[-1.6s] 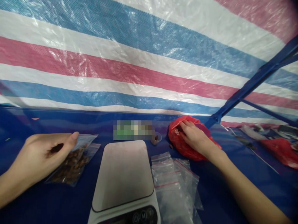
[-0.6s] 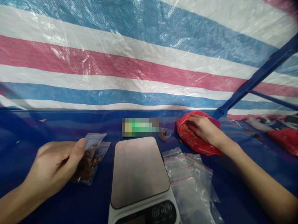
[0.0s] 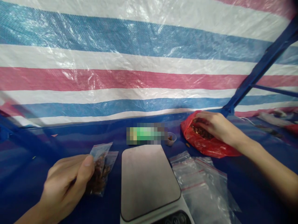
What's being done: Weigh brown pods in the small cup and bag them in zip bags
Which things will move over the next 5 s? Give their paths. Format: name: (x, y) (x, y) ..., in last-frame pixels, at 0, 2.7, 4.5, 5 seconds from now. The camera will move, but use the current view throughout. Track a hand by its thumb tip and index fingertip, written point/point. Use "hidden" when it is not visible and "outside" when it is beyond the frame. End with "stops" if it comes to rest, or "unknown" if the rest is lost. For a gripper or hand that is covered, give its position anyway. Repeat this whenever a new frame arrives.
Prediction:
left hand: (93, 160)/(84, 185) (92, 156)/(86, 179) unknown
right hand: (197, 121)/(194, 124) (205, 121)/(198, 124) (183, 145)/(177, 148) (184, 132)/(184, 137)

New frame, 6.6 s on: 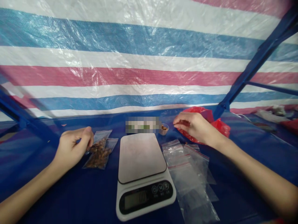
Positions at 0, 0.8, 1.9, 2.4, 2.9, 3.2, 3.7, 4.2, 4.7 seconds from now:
right hand: (175, 126)/(175, 128) (188, 143)/(187, 145) unknown

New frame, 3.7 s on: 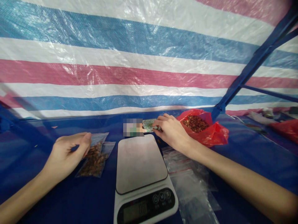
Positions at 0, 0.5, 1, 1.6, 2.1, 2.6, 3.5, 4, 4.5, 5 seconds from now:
right hand: (155, 129)/(154, 129) (155, 129)/(156, 131) (157, 123)/(155, 126) (170, 124)/(167, 125) (169, 128)/(166, 130) (160, 141)/(160, 146) (158, 138)/(158, 143) (166, 126)/(165, 128) (167, 124)/(165, 127) (168, 120)/(165, 125)

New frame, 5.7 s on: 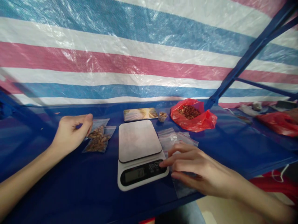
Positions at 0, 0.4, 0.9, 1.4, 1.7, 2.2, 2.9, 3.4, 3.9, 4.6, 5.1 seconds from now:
small clear plastic cup: (162, 117) (162, 117) (163, 116) (152, 116) (144, 128) stops
clear zip bag: (184, 180) (184, 180) (184, 180) (184, 180) (184, 180) (184, 180) (167, 117) (168, 118) (171, 102) (136, 98) (127, 90)
portion of brown pods: (162, 115) (162, 115) (163, 115) (152, 115) (144, 125) stops
right hand: (172, 177)/(170, 179) (169, 164)/(168, 171) (160, 120)/(160, 106) (149, 123)/(147, 104) (144, 134)/(140, 112) (165, 147)/(165, 138) (163, 123)/(165, 126) (168, 114)/(167, 117) (178, 94)/(174, 97) (139, 102)/(131, 102) (158, 83)/(142, 86)

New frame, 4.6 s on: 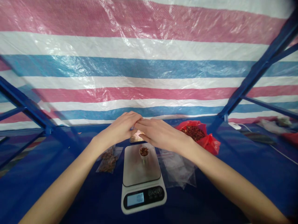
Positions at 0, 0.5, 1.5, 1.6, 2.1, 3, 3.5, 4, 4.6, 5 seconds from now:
small clear plastic cup: (144, 154) (144, 154) (144, 154) (144, 154) (143, 152) (131, 136) (128, 139) (155, 110) (168, 136) (168, 136)
clear zip bag: (138, 126) (131, 119) (124, 146) (125, 146) (123, 143) (121, 142) (122, 142) (116, 140) (124, 147) (143, 157)
portion of brown pods: (144, 151) (144, 151) (144, 151) (144, 151) (143, 150) (130, 135) (125, 139) (125, 145) (124, 153) (143, 163)
left hand: (135, 127)/(141, 124) (134, 118)/(136, 115) (129, 142)/(129, 141) (129, 142)/(130, 141) (130, 140)/(128, 138) (128, 140)/(128, 136) (130, 142)/(129, 139) (129, 134)/(127, 134) (130, 134)/(125, 138) (146, 141)/(141, 147)
right hand: (140, 133)/(134, 132) (155, 117)/(142, 120) (162, 129)/(158, 134) (159, 133)/(155, 137) (148, 160)/(138, 151) (128, 145)/(130, 133) (130, 142)/(124, 140) (154, 113)/(149, 107) (165, 136)/(168, 137) (146, 144)/(149, 154)

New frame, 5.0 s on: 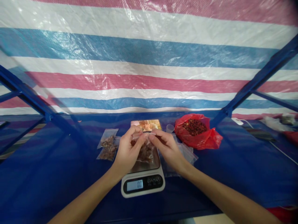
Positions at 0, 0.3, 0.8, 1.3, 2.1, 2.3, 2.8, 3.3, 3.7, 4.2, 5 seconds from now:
clear zip bag: (144, 148) (146, 152) (148, 151) (154, 152) (150, 154) (149, 155) (151, 160) (150, 157) (113, 126) (106, 131) (110, 138)
portion of brown pods: (144, 154) (146, 160) (150, 156) (156, 159) (150, 161) (150, 162) (151, 167) (150, 163) (113, 130) (106, 136) (109, 143)
left hand: (148, 133)/(142, 138) (147, 134)/(144, 141) (144, 135)/(144, 144) (149, 142)/(148, 152) (151, 141)/(146, 151) (150, 139)/(146, 148) (154, 146)/(147, 155) (149, 142)/(148, 149) (111, 114)/(112, 118) (111, 122)/(107, 121) (111, 127)/(111, 121)
right hand: (148, 136)/(150, 145) (153, 136)/(154, 145) (156, 137)/(158, 144) (158, 138)/(159, 146) (152, 140)/(152, 148) (151, 141)/(149, 144) (151, 145)/(153, 153) (152, 144)/(155, 155) (185, 114)/(187, 124) (187, 126)/(184, 124) (187, 124)/(183, 123)

